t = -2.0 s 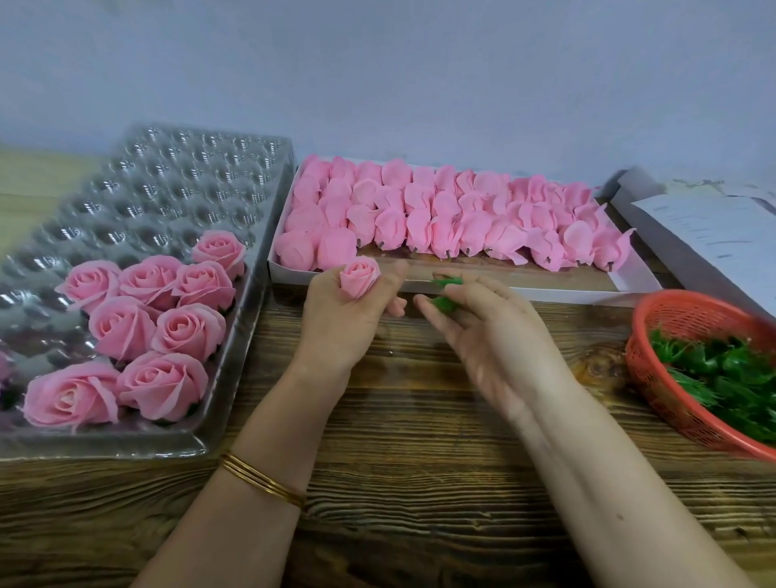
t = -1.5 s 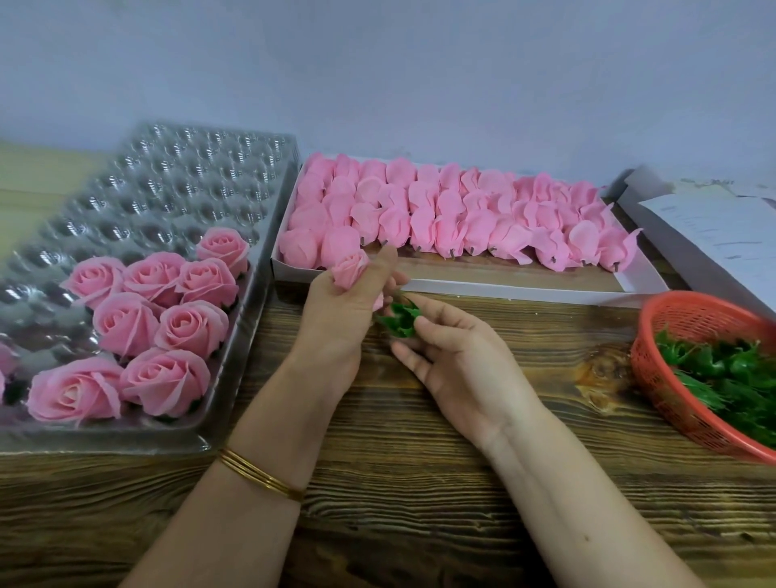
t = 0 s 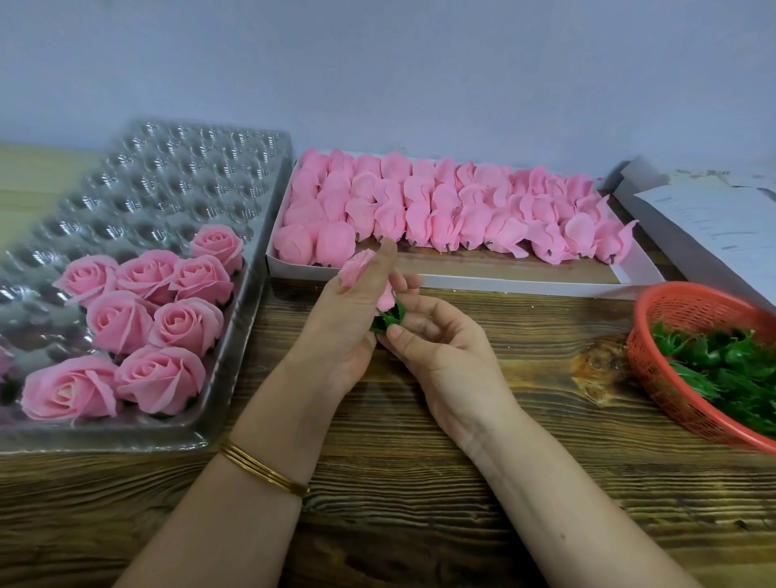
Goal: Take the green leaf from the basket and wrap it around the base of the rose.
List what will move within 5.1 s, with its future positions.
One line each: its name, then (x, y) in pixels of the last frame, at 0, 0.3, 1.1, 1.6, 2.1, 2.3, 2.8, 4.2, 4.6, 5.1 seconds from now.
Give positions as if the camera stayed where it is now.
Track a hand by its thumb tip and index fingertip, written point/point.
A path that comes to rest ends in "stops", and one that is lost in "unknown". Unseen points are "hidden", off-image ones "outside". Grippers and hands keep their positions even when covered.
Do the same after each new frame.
left hand: (393, 240)/(401, 285) (392, 242)/(402, 288) (395, 243)/(407, 288) (405, 248)/(411, 291) (398, 247)/(409, 289) (405, 247)/(417, 288) (399, 247)/(413, 287) (402, 245)/(410, 286) (405, 248)/(412, 288) (399, 242)/(413, 281)
right hand: (386, 336)/(387, 301) (385, 335)/(391, 298) (384, 329)/(383, 299) (384, 334)/(395, 300) (385, 334)/(393, 302) (383, 333)/(389, 303) (385, 335)/(386, 305) (392, 321)/(385, 306) (390, 324)/(394, 297) (394, 317)/(382, 306)

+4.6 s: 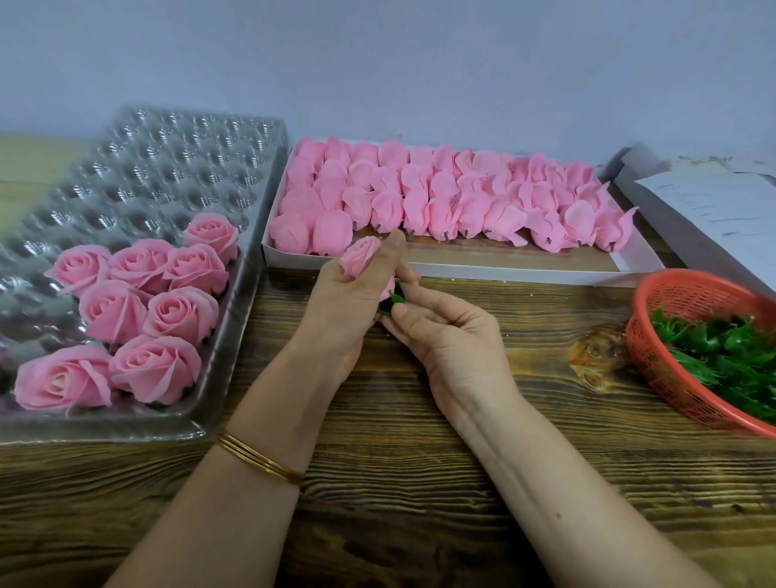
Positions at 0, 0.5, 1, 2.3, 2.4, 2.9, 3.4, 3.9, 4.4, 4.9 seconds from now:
pink artificial rose: (365, 261) (361, 260) (367, 260) (364, 259) (364, 259) (369, 261) (372, 264) (376, 267) stops
left hand: (403, 235)/(410, 276) (396, 229)/(411, 269) (398, 233)/(414, 269) (399, 232)/(408, 274) (399, 234)/(409, 274) (405, 237)/(415, 271) (406, 233)/(434, 245) (409, 241)/(434, 252) (409, 242)/(432, 249) (413, 247)/(433, 255)
right hand: (388, 313)/(392, 286) (392, 305)/(380, 294) (392, 308)/(387, 294) (393, 303)/(385, 297) (393, 304)/(384, 293) (393, 304)/(382, 289) (398, 298)/(378, 280) (391, 305)/(377, 281) (392, 309)/(386, 281) (386, 319)/(399, 280)

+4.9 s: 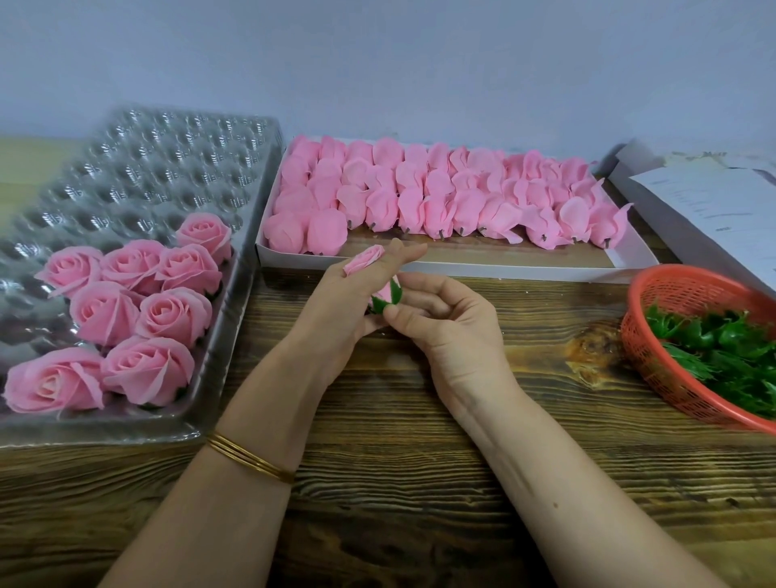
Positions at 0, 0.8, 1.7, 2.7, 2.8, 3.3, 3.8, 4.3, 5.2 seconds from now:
pink artificial rose: (372, 269) (382, 274) (395, 277) (383, 274) (380, 272) (410, 295) (415, 296) (408, 287) (401, 286)
left hand: (406, 246)/(427, 253) (418, 261)/(439, 263) (452, 304)/(438, 288) (430, 278)/(438, 277) (428, 275)/(431, 278) (450, 302)/(449, 300) (447, 311)/(454, 304) (441, 298)/(442, 300) (434, 300)/(442, 288)
right hand: (381, 317)/(393, 279) (374, 320)/(379, 286) (385, 317)/(390, 288) (385, 331)/(387, 282) (401, 326)/(405, 270) (419, 278)/(422, 262) (395, 303)/(387, 278) (383, 296)/(379, 259) (414, 275)/(389, 265)

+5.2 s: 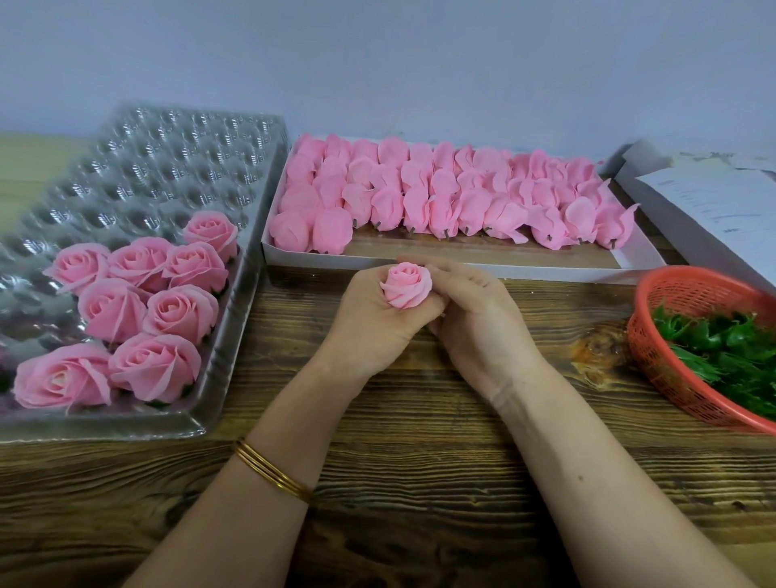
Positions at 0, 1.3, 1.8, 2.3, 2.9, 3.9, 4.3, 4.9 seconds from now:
pink artificial rose: (406, 285) (414, 294) (423, 307) (428, 303) (421, 306) (422, 293) (424, 301) (428, 298)
left hand: (439, 300)/(448, 288) (455, 306)/(439, 304) (459, 329)/(462, 318) (456, 336)/(458, 312) (462, 320)/(463, 296) (450, 320)/(453, 304) (460, 322)/(453, 309) (457, 333)/(455, 309)
right hand: (420, 274)/(395, 264) (430, 264)/(438, 253) (404, 311)/(411, 292) (400, 318)/(399, 299) (411, 271)/(392, 282) (387, 310)/(393, 280) (421, 288)/(423, 272) (402, 318)/(393, 296)

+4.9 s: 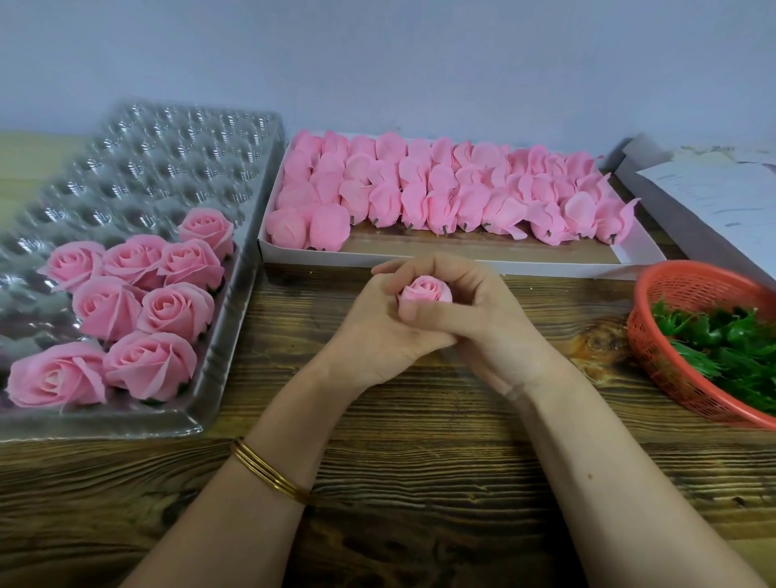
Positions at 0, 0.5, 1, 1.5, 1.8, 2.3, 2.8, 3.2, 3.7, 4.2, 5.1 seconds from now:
pink artificial rose: (426, 295) (417, 302) (425, 292) (422, 301) (417, 305) (425, 297) (413, 282) (405, 283) (404, 282) (392, 273) (382, 265)
left hand: (455, 329)/(453, 306) (455, 318)/(454, 300) (454, 330)/(456, 311) (460, 322)/(458, 298) (457, 325)/(462, 309) (455, 324)/(456, 308) (457, 311)/(451, 298) (452, 299)/(450, 285) (443, 305)/(437, 291) (442, 288)/(447, 276) (438, 275)/(426, 278)
right hand: (398, 315)/(389, 293) (408, 279)/(410, 277) (389, 310)/(401, 285) (417, 274)/(406, 263) (401, 277)/(409, 277) (393, 296)/(402, 281) (387, 309)/(385, 265) (421, 266)/(402, 247) (413, 275)/(397, 254) (435, 275)/(418, 252) (376, 324)/(371, 292)

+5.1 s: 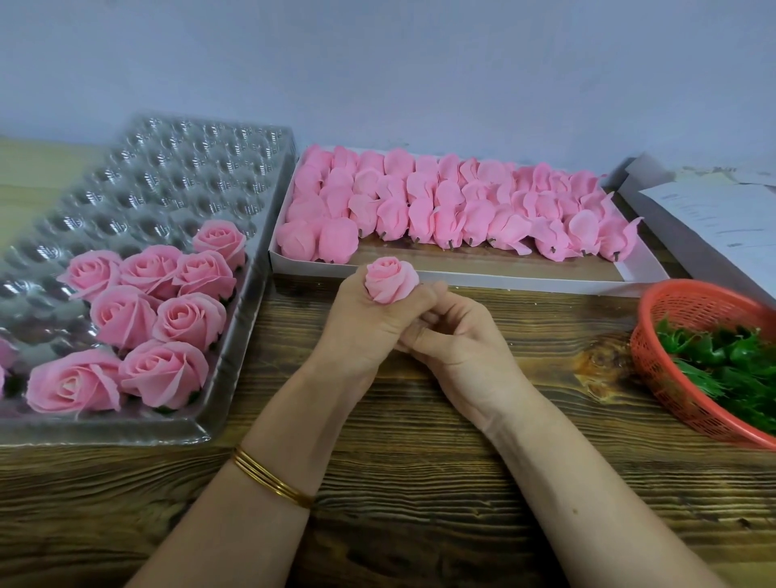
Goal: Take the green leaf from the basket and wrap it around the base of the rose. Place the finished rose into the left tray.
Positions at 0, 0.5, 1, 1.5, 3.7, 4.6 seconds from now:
pink artificial rose: (390, 279) (396, 278) (402, 286) (409, 290) hidden hidden
left hand: (445, 290)/(433, 292) (442, 304)/(411, 253) (440, 304)/(421, 241) (428, 297)/(418, 280) unknown
right hand: (384, 337)/(379, 306) (393, 333)/(378, 289) (401, 330)/(386, 295) (402, 329)/(387, 298) (422, 322)/(419, 280) (421, 323)/(417, 280)

